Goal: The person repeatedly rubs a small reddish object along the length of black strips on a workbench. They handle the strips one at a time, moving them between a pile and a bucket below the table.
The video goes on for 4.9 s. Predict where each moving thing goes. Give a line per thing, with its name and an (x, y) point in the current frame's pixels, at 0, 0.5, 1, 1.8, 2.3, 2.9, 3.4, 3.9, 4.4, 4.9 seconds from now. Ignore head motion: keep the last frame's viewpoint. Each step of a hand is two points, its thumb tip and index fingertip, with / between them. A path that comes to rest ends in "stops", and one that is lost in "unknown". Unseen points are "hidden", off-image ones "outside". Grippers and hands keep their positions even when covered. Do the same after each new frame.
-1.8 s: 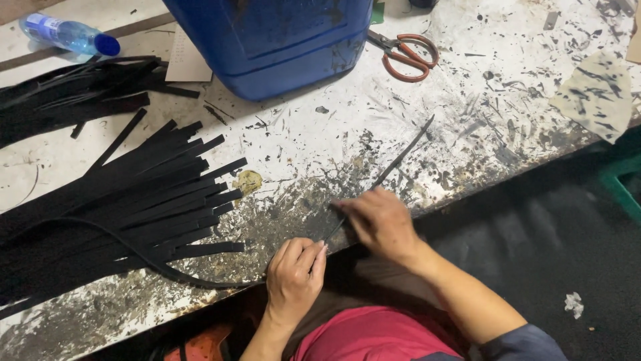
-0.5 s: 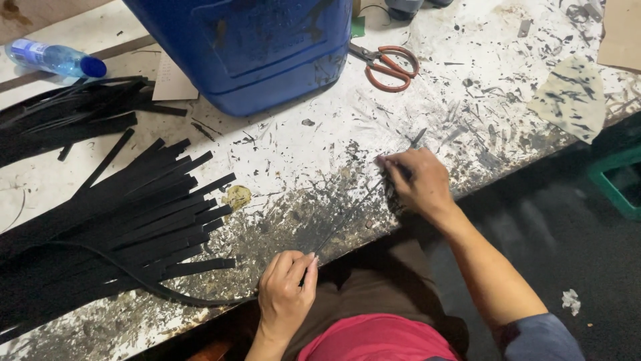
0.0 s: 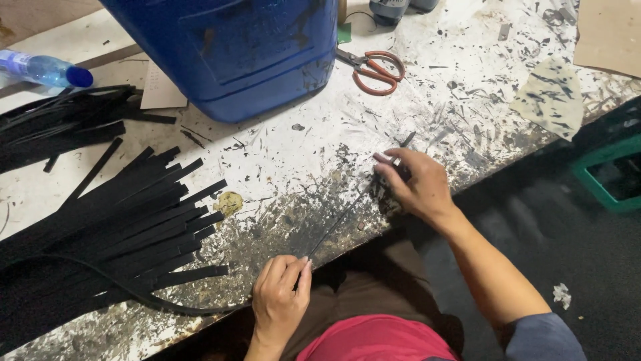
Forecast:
long black strip: (214, 311) (211, 306) (266, 281) (331, 240) (268, 280) (329, 242) (307, 260) (325, 248) (315, 244) (328, 249)
small reddish rubbing block: (382, 159) (377, 162) (382, 166) (367, 184) (363, 185) (355, 193) (357, 188) (337, 221) (312, 239) (363, 192)
left hand: (308, 262)/(306, 260) (295, 275)/(292, 267) (323, 251)/(321, 250) (324, 247)/(322, 247) (326, 246)/(323, 246) (325, 247)/(322, 249) (306, 267)/(303, 263) (321, 253)/(320, 257) (319, 256)/(319, 259) (324, 255)/(323, 255)
right hand: (381, 166)/(385, 154) (377, 170)/(382, 169) (388, 175)/(380, 166) (371, 194)/(363, 186) (369, 191)/(363, 184) (357, 202)/(353, 198) (359, 200)/(353, 190) (351, 221)/(345, 217) (326, 237)/(322, 234) (364, 198)/(357, 196)

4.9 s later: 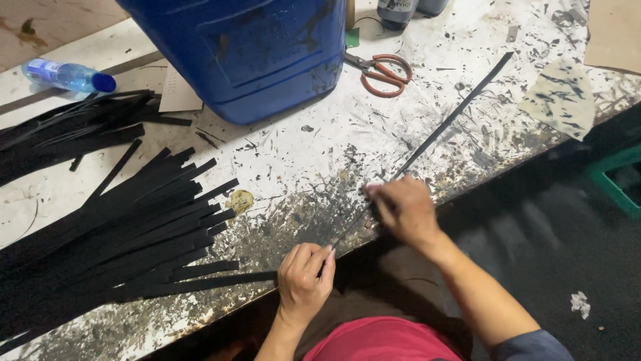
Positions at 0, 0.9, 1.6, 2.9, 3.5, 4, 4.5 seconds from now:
long black strip: (335, 245) (373, 198) (367, 204) (352, 222) (356, 227) (365, 204) (355, 215)
small reddish rubbing block: (370, 190) (349, 219) (343, 219) (392, 155) (386, 161) (331, 228) (366, 190)
left hand: (331, 251)/(330, 250) (342, 241)/(341, 242) (340, 239)/(339, 241) (341, 241)/(339, 242) (348, 239)/(346, 237) (332, 245)/(332, 244) (330, 245)/(329, 246)
right hand: (371, 195)/(364, 194) (360, 216)/(359, 216) (357, 215)/(356, 213) (390, 158)/(396, 161) (389, 163)/(392, 162) (344, 226)/(343, 223) (362, 198)/(372, 202)

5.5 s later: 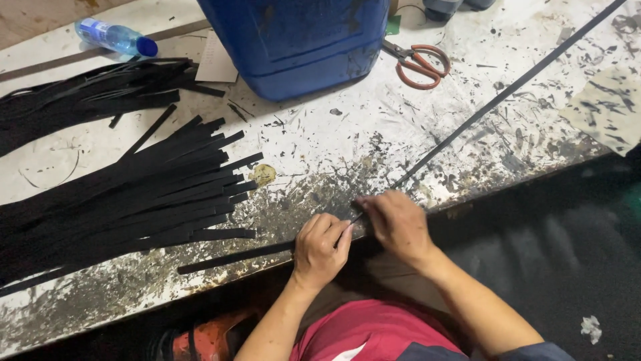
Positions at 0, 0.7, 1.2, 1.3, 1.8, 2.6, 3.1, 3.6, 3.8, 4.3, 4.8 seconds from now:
long black strip: (427, 157) (417, 167) (411, 169) (409, 175) (426, 163) (458, 146) (457, 149) (459, 151) (463, 149) (469, 150) (495, 133)
small reddish rubbing block: (359, 203) (372, 191) (423, 145) (413, 152) (385, 177) (388, 190) (353, 210) (361, 203) (410, 167) (407, 169) (369, 201)
right hand: (367, 206)/(366, 203) (381, 191)/(385, 194) (420, 153)/(421, 156) (413, 159)/(413, 162) (391, 184)/(391, 179) (388, 193)/(389, 195) (376, 200)/(381, 209) (368, 199)/(383, 211) (411, 173)/(417, 180) (412, 171)/(416, 173) (379, 203)/(377, 197)

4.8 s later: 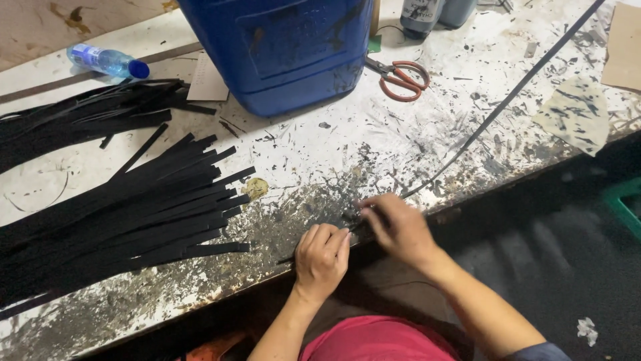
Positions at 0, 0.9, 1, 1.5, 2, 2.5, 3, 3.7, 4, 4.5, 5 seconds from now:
long black strip: (475, 135) (482, 128) (482, 131) (480, 133) (476, 129) (452, 156) (447, 150) (447, 148) (455, 142) (470, 134) (478, 114)
small reddish rubbing block: (361, 206) (361, 203) (400, 176) (349, 221) (414, 173) (381, 199) (327, 221) (301, 240) (322, 218) (303, 233) (355, 198)
left hand: (345, 234)/(345, 235) (348, 233)/(347, 232) (348, 233)/(346, 233) (344, 234)/(345, 234) (346, 236)/(348, 233) (311, 257)/(304, 245) (299, 251)/(297, 253) (294, 252)/(291, 259) (296, 252)/(293, 258) (296, 251)/(294, 257) (316, 243)/(308, 237)
right hand: (370, 207)/(368, 201) (372, 202)/(380, 208) (396, 182)/(403, 187) (363, 221)/(359, 214) (415, 182)/(419, 176) (388, 213)/(381, 199) (339, 234)/(328, 225) (322, 243)/(307, 231) (331, 231)/(321, 220) (323, 229)/(313, 220) (363, 206)/(357, 194)

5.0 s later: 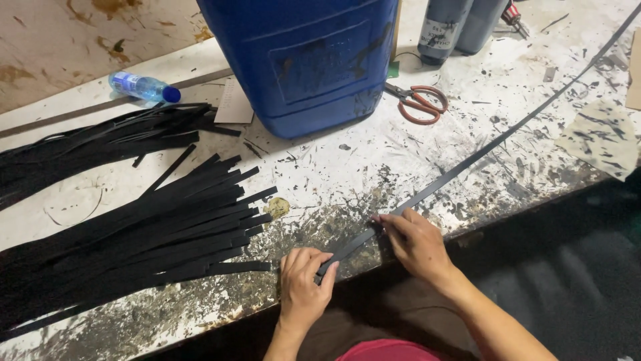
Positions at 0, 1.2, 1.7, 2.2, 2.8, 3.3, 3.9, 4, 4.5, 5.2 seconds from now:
long black strip: (501, 139) (508, 140) (512, 140) (519, 150) (526, 161) (540, 150) (543, 165) (545, 163) (509, 150) (456, 150)
small reddish rubbing block: (377, 220) (367, 222) (344, 339) (370, 269) (386, 226) (376, 238) (395, 212) (403, 208) (409, 186) (357, 235)
left hand: (337, 264)/(330, 257) (331, 268)/(327, 268) (332, 271)/(336, 258) (331, 274)/(332, 259) (330, 268)/(332, 261) (332, 265)/(339, 267) (350, 280)/(345, 263) (349, 276)/(348, 261) (356, 264)/(352, 268) (344, 264)/(342, 267)
right hand: (385, 228)/(379, 215) (372, 224)/(372, 220) (392, 343)/(368, 319) outside (387, 243)/(378, 225) (383, 248)/(380, 241) (401, 225)/(412, 223) (410, 220)/(420, 220) (414, 201)/(418, 196) (370, 249)/(360, 236)

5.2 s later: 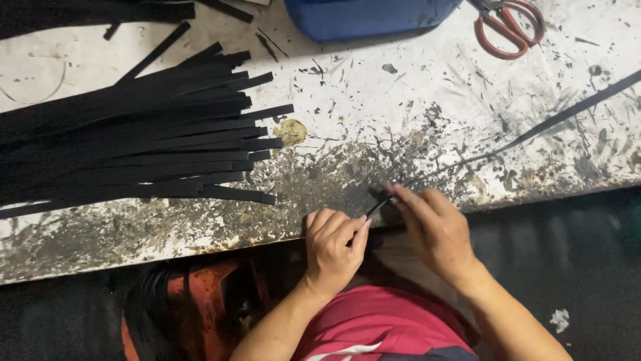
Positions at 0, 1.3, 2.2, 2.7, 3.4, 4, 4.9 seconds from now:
long black strip: (571, 111) (568, 105) (577, 105) (594, 109) (588, 110) (604, 104) (583, 105)
small reddish rubbing block: (389, 190) (360, 211) (393, 180) (396, 179) (426, 169) (373, 195) (404, 174)
left hand: (367, 221)/(364, 223) (362, 223)/(362, 227) (365, 214)/(364, 222) (375, 218)/(367, 217) (368, 226)/(364, 236) (371, 218)/(368, 220) (360, 231)/(354, 238)
right hand: (400, 208)/(393, 192) (380, 226)/(371, 216) (402, 198)/(397, 188) (402, 195)/(402, 192) (424, 184)/(422, 177) (387, 201)/(383, 194) (406, 189)/(399, 177)

